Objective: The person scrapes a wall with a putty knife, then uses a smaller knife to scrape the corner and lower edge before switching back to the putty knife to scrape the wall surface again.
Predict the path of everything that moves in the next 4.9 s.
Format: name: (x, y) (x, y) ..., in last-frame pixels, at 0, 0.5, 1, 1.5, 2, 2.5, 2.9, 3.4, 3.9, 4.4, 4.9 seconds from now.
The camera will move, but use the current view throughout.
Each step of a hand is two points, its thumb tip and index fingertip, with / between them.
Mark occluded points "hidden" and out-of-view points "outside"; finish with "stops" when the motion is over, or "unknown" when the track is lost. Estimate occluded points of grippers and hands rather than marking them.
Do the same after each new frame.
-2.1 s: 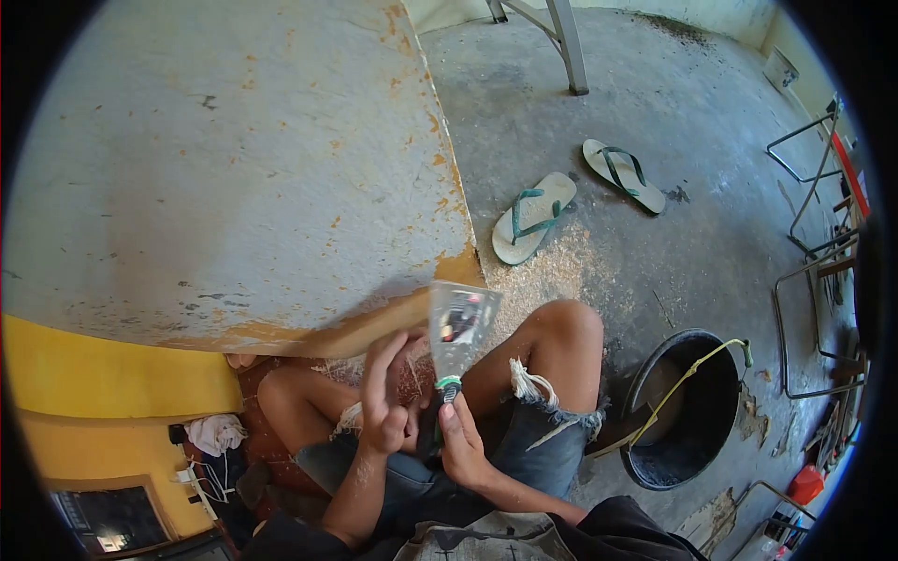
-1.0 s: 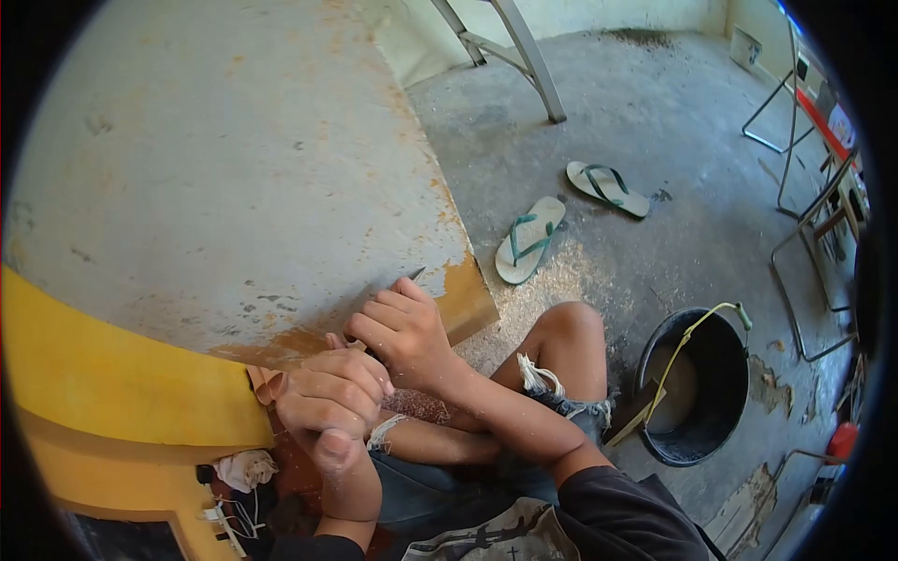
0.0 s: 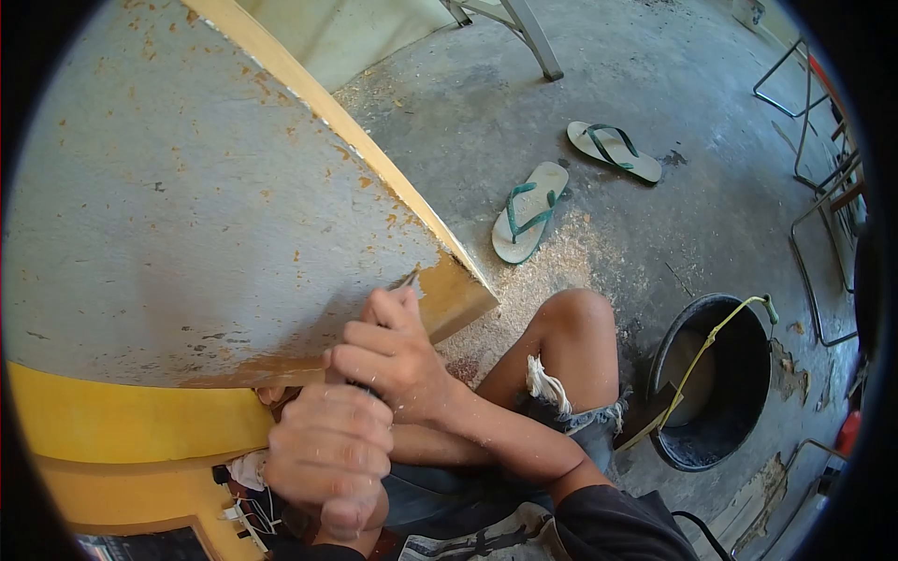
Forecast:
left hand: (345, 517)/(364, 487) (343, 539)/(354, 504) (336, 492)/(361, 474) (349, 513)/(367, 480) (358, 522)/(369, 484) (374, 513)/(370, 491) (354, 506)/(362, 485) (350, 515)/(371, 475) (377, 532)/(376, 491) (384, 548)/(372, 501) (389, 534)/(373, 494)
right hand: (338, 377)/(355, 369) (332, 396)/(347, 387) (343, 377)/(360, 366) (344, 378)/(363, 370) (343, 384)/(361, 374) (338, 391)/(355, 380) (347, 371)/(364, 360) (346, 367)/(363, 360) (343, 378)/(364, 367) stops

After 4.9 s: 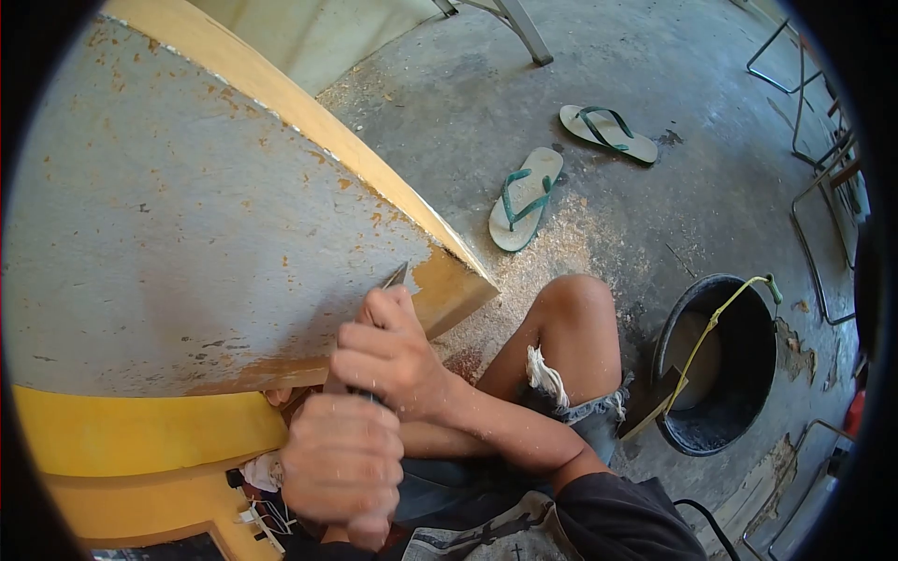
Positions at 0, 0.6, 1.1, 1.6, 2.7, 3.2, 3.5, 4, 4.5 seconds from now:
putty knife with black and green handle: (376, 334) (386, 327) (381, 330) (385, 327) (408, 313) (400, 320) (398, 330) (410, 315) (405, 323)
left hand: (379, 532)/(370, 492) (359, 481)/(374, 467) (363, 487)/(372, 469) (384, 508)/(383, 474) (390, 482)/(394, 463) (383, 481)/(389, 464) (403, 515)/(400, 479) (399, 471)/(399, 463) (406, 510)/(400, 475)
right hand: (340, 383)/(357, 373) (350, 372)/(364, 358) (346, 374)/(363, 360) (353, 365)/(372, 353) (363, 365)/(384, 355) (362, 365)/(381, 354) (360, 376)/(382, 364) (368, 357)/(388, 345) (362, 367)/(386, 357)

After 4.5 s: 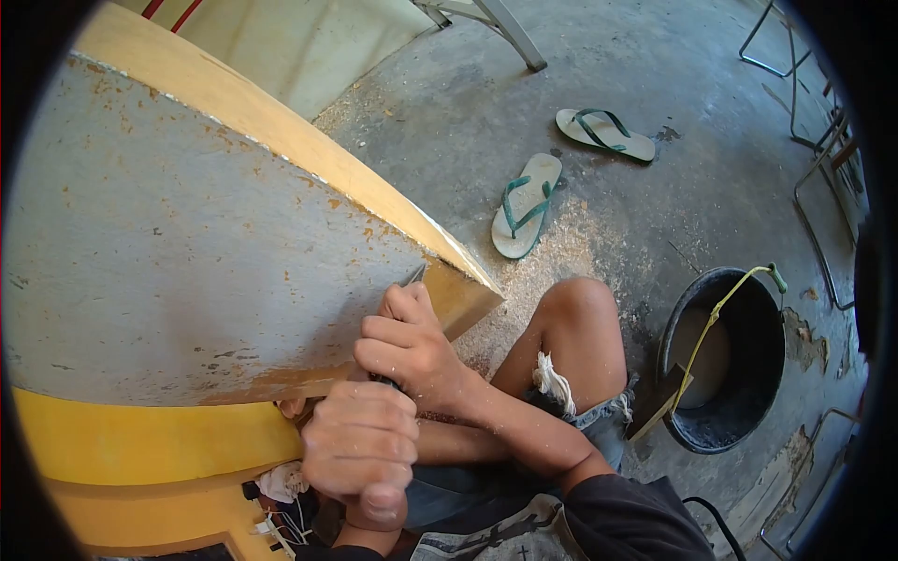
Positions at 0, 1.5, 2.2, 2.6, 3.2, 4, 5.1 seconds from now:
putty knife with black and green handle: (397, 330) (407, 316) (415, 315) (407, 329) (411, 321) (401, 329) (394, 341)
left hand: (389, 499)/(394, 473) (397, 467)/(394, 465) (401, 450)/(408, 451) (410, 513)/(394, 482) (417, 488)/(407, 465) (406, 501)/(398, 477) (404, 516)/(392, 485)

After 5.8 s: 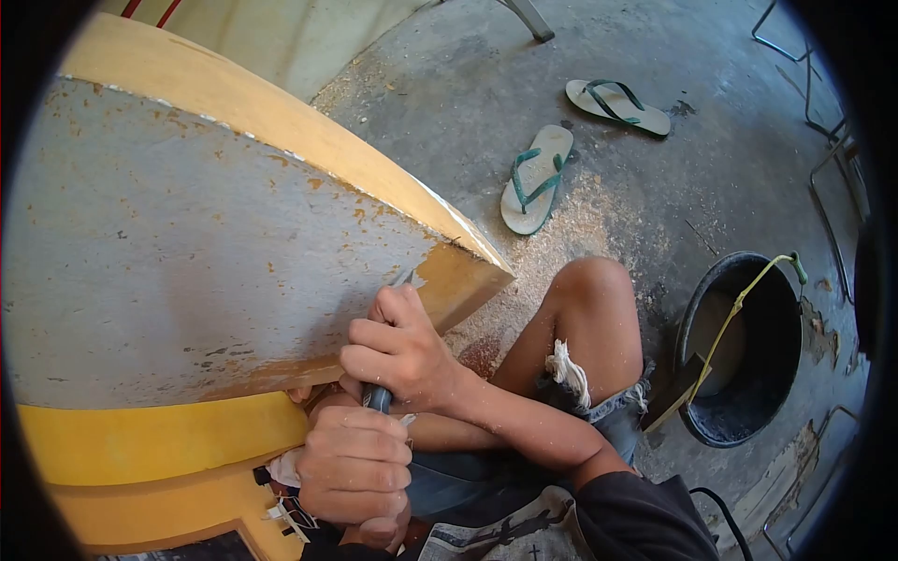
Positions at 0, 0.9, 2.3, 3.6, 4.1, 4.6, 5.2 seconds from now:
putty knife with black and green handle: (387, 339) (392, 344) (404, 324) (444, 392) (406, 380) (407, 375) (420, 375)
left hand: (380, 503)/(382, 484) (401, 531)/(397, 490) (366, 435)/(387, 437) (383, 397)/(396, 389) (374, 368)/(391, 349) (369, 366)/(393, 349) (378, 363)/(401, 348)
right hand: (352, 372)/(368, 360) (357, 375)/(375, 363) (371, 352)/(392, 341) (451, 409)/(453, 405) (424, 393)/(427, 380) (432, 383)/(433, 374) (443, 385)/(447, 375)

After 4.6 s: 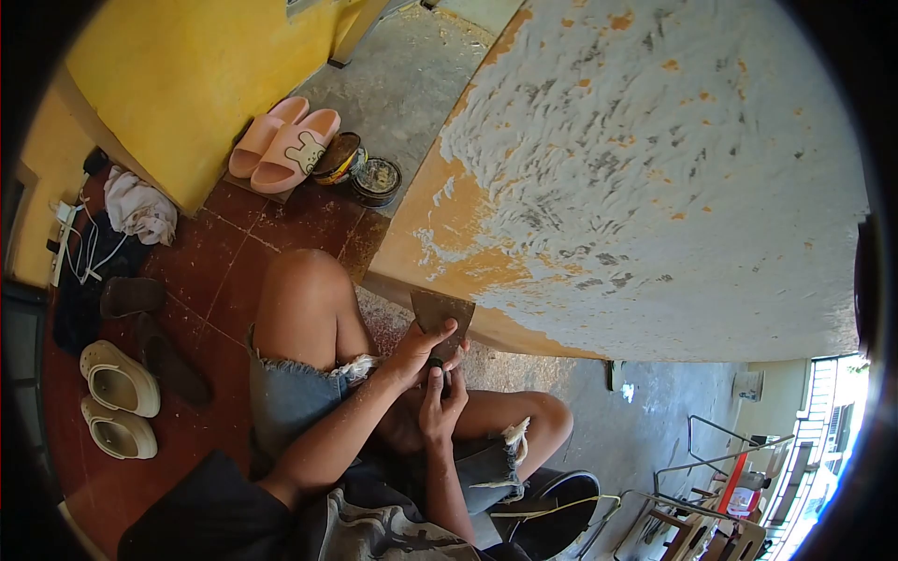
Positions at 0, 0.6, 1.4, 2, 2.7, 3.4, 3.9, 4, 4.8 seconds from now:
putty knife with black and green handle: (438, 346) (448, 359) (495, 403) (447, 357) (486, 344) (484, 338) (490, 339) (488, 342) (500, 345)
left hand: (452, 320)/(460, 322) (464, 331)/(471, 333) (420, 404)/(426, 374) (446, 445)/(415, 434) (467, 482)/(416, 451) (473, 438)/(420, 428) (477, 467)/(419, 439) (484, 449)/(424, 429) (494, 454)/(443, 436)
right hand: (437, 368)/(438, 360) (443, 379)/(443, 372) (460, 393)/(486, 391) (407, 319)/(416, 348) (409, 323)/(418, 344) (414, 337)/(422, 321) (424, 322)/(428, 328) (420, 329)/(425, 331) (433, 335)/(445, 351)

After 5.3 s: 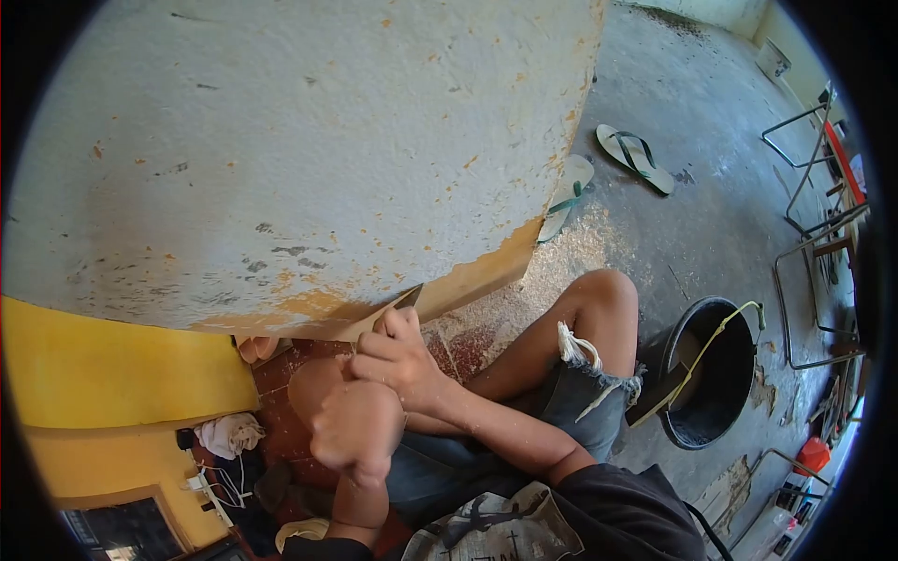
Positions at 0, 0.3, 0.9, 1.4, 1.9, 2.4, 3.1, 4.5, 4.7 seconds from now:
putty knife with black and green handle: (379, 335) (386, 327) (402, 323) (413, 315) (412, 316) (413, 318) (414, 321) (420, 323) (422, 317)
left hand: (381, 460)/(379, 450) (371, 437)/(378, 435) (381, 419)/(386, 424) (384, 408)/(394, 413) (401, 421)/(400, 422) (415, 430)/(407, 426) (429, 428)/(416, 422) (460, 442)/(433, 434) (451, 408)/(430, 411)
right hand: (353, 373)/(354, 368) (359, 364)/(349, 350) (365, 353)/(370, 353) (376, 351)/(372, 342) (374, 347)/(376, 344) (372, 347)/(390, 352) (370, 351)/(385, 355) (365, 361)/(391, 364) (371, 347)/(394, 352)

